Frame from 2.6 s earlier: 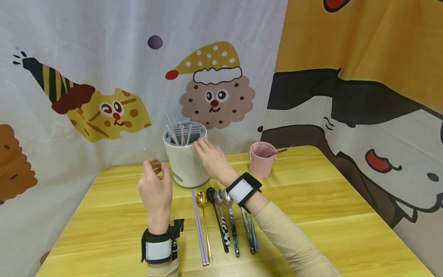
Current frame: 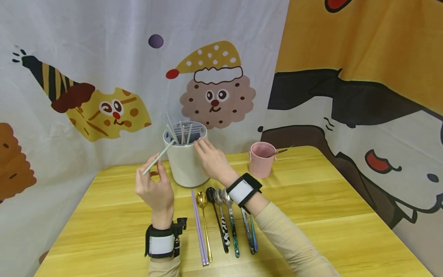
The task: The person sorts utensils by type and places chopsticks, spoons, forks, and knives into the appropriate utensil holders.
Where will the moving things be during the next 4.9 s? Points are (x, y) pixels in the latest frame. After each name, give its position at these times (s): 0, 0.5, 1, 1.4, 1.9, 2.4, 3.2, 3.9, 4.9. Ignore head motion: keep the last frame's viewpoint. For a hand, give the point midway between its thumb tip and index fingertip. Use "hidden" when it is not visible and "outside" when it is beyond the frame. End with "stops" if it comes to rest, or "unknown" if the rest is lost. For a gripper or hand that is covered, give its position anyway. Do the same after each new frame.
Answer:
pale green chopstick: (159, 157) (158, 141) (167, 134) (170, 128) stops
purple chopstick: (198, 229) (198, 229) (198, 229) (198, 229) (198, 229) (198, 229) (199, 230) (194, 223) (183, 178)
left hand: (157, 158) (159, 142) (171, 137) (180, 159) (185, 186) (193, 209) (198, 212) (191, 200) (178, 170)

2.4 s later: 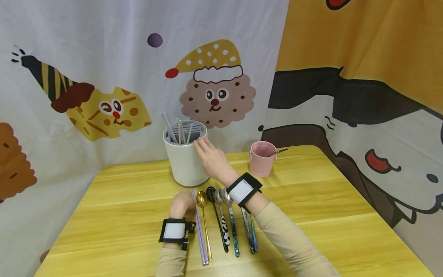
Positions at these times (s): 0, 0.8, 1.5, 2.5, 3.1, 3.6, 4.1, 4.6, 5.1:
purple chopstick: (198, 229) (199, 229) (194, 223) (182, 179) (175, 162) (172, 159) (170, 159) (172, 157) (175, 155)
left hand: (192, 208) (198, 211) (191, 200) (178, 170) (173, 161) (169, 162) (169, 162) (171, 161) (175, 158)

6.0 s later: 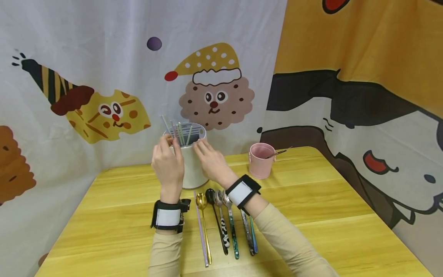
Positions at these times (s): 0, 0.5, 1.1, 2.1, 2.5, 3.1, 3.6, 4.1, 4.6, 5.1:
purple chopstick: (201, 230) (201, 230) (201, 230) (201, 230) (201, 232) (197, 225) (190, 207) (181, 187) (167, 163) (159, 162)
left hand: (175, 138) (178, 151) (187, 166) (197, 212) (199, 215) (190, 204) (179, 185) (175, 176) (167, 162) (158, 161)

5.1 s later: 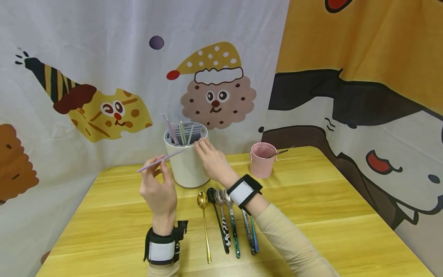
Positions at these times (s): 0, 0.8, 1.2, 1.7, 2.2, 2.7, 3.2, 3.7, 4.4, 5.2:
purple chopstick: (161, 161) (164, 157) (168, 141) (172, 132) (168, 130) stops
iridescent metal fork: (255, 232) (255, 232) (255, 232) (255, 232) (255, 232) (255, 232) (255, 232) (252, 218) (256, 210) (238, 175)
left hand: (160, 160) (165, 156) (169, 138) (176, 137) (178, 144) stops
right hand: (203, 150) (202, 150) (202, 150) (202, 151) (202, 150) (207, 158) (248, 195) (257, 205) (259, 198) (242, 173)

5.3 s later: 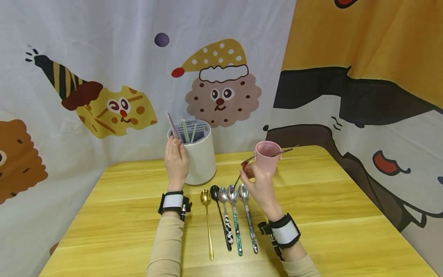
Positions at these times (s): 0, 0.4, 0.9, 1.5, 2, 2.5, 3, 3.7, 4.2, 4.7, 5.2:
iridescent metal fork: (241, 174) (240, 165) (221, 138) (205, 136) (204, 136) hidden hidden hidden hidden hidden hidden
left hand: (182, 143) (182, 143) (182, 143) (183, 143) (183, 143) (182, 144) (182, 143) (182, 143) (182, 144) (182, 142) (162, 139)
right hand: (245, 172) (245, 165) (228, 137) (213, 132) (211, 132) (215, 144) (225, 162) (240, 183) (248, 201) (248, 206) (247, 206)

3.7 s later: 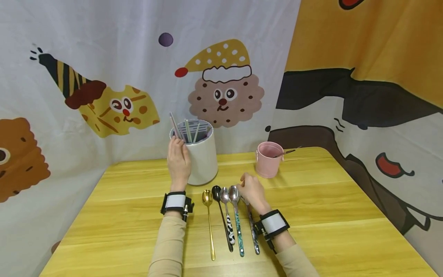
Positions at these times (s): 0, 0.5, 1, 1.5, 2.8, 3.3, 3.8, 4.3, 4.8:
silver spoon with dark marbled handle: (251, 219) (250, 217) (250, 214) (251, 213) (239, 170) (237, 139) (217, 125) (204, 128) (198, 134)
left hand: (185, 143) (185, 144) (185, 141) (166, 139) (194, 148) stops
right hand: (242, 184) (250, 202) (250, 206) (249, 207) (247, 166) (244, 136) (219, 124) (205, 129) (201, 137)

